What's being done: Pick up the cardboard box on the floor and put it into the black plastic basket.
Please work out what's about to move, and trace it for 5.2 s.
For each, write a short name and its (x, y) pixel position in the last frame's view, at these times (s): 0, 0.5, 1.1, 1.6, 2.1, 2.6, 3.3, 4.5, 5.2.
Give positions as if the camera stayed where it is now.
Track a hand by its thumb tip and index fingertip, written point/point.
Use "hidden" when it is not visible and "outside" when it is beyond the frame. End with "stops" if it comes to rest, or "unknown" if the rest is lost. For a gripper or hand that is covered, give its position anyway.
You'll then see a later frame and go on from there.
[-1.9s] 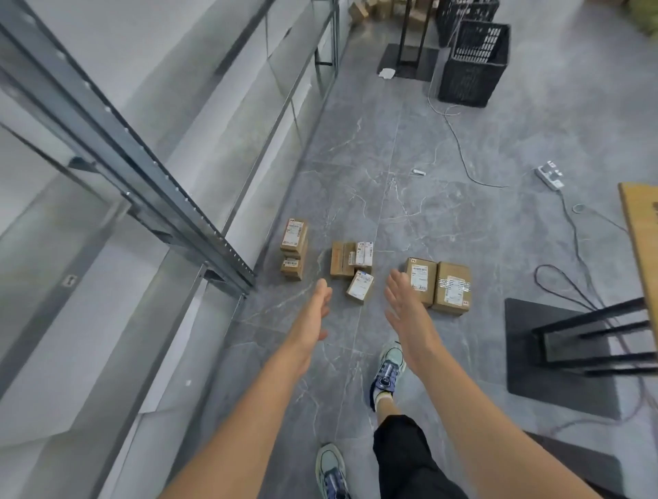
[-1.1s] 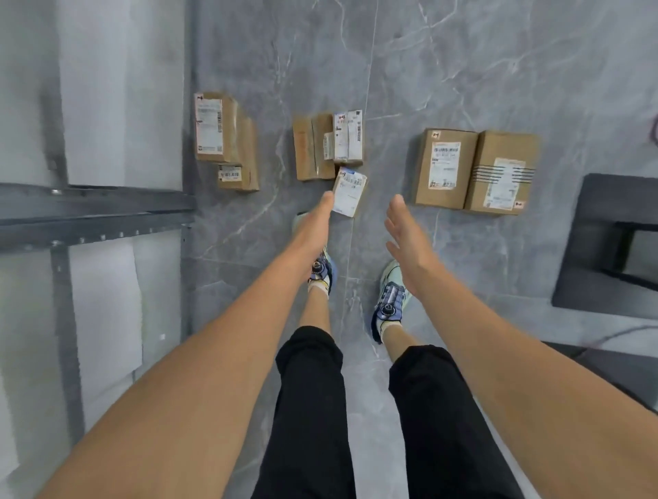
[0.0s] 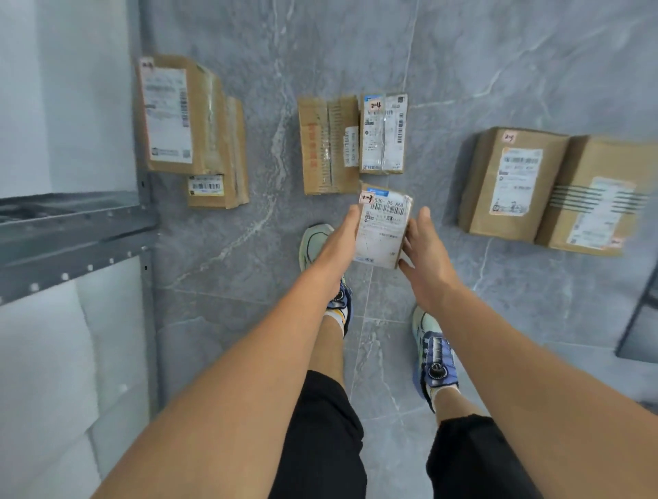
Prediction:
small box with white and blue label: (382, 227) hidden hidden hidden hidden outside outside outside outside

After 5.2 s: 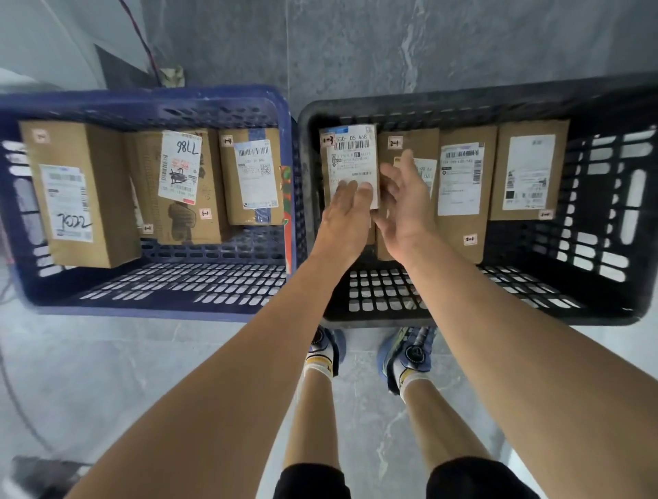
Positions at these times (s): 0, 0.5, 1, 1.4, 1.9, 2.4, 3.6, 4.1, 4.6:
right hand: (402, 154)/(371, 165) outside/(600, 32) unknown

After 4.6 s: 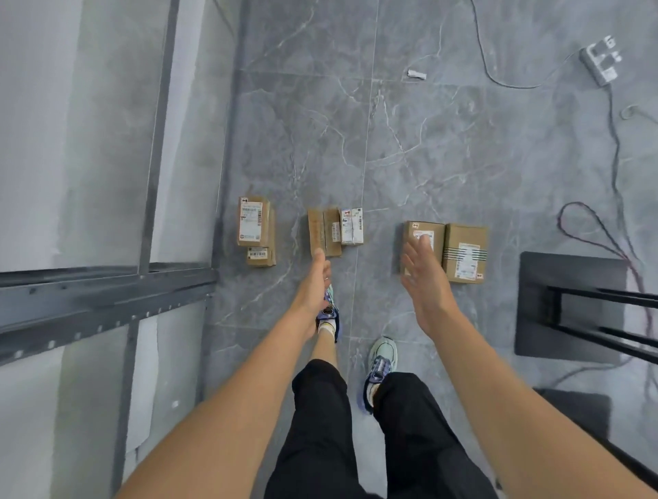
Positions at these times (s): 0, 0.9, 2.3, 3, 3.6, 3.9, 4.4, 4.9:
small box with taped-over white label: (352, 226) (352, 226) outside hidden hidden hidden hidden outside
left hand: (321, 250)/(328, 261) (338, 216)/(343, 224) outside unknown
right hand: (422, 237)/(410, 237) (368, 216)/(368, 224) outside unknown

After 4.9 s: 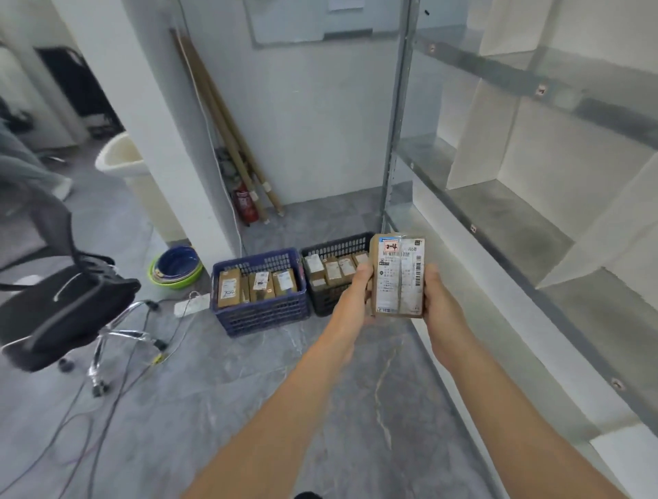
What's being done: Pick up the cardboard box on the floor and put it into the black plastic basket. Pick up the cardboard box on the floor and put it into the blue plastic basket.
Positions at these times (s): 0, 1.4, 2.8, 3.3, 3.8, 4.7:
small box with taped-over white label: (398, 276) (325, 215) (317, 272) (316, 272) (317, 271) (326, 196)
left hand: (365, 265)/(388, 270) (312, 211)/(321, 218) (320, 267)/(318, 273) (320, 267)/(317, 273) (319, 265)/(316, 271) (330, 162)/(327, 174)
right hand: (428, 265)/(398, 268) (335, 215)/(328, 222) (326, 267)/(318, 273) (329, 267)/(325, 275) (328, 265)/(322, 267) (350, 163)/(346, 170)

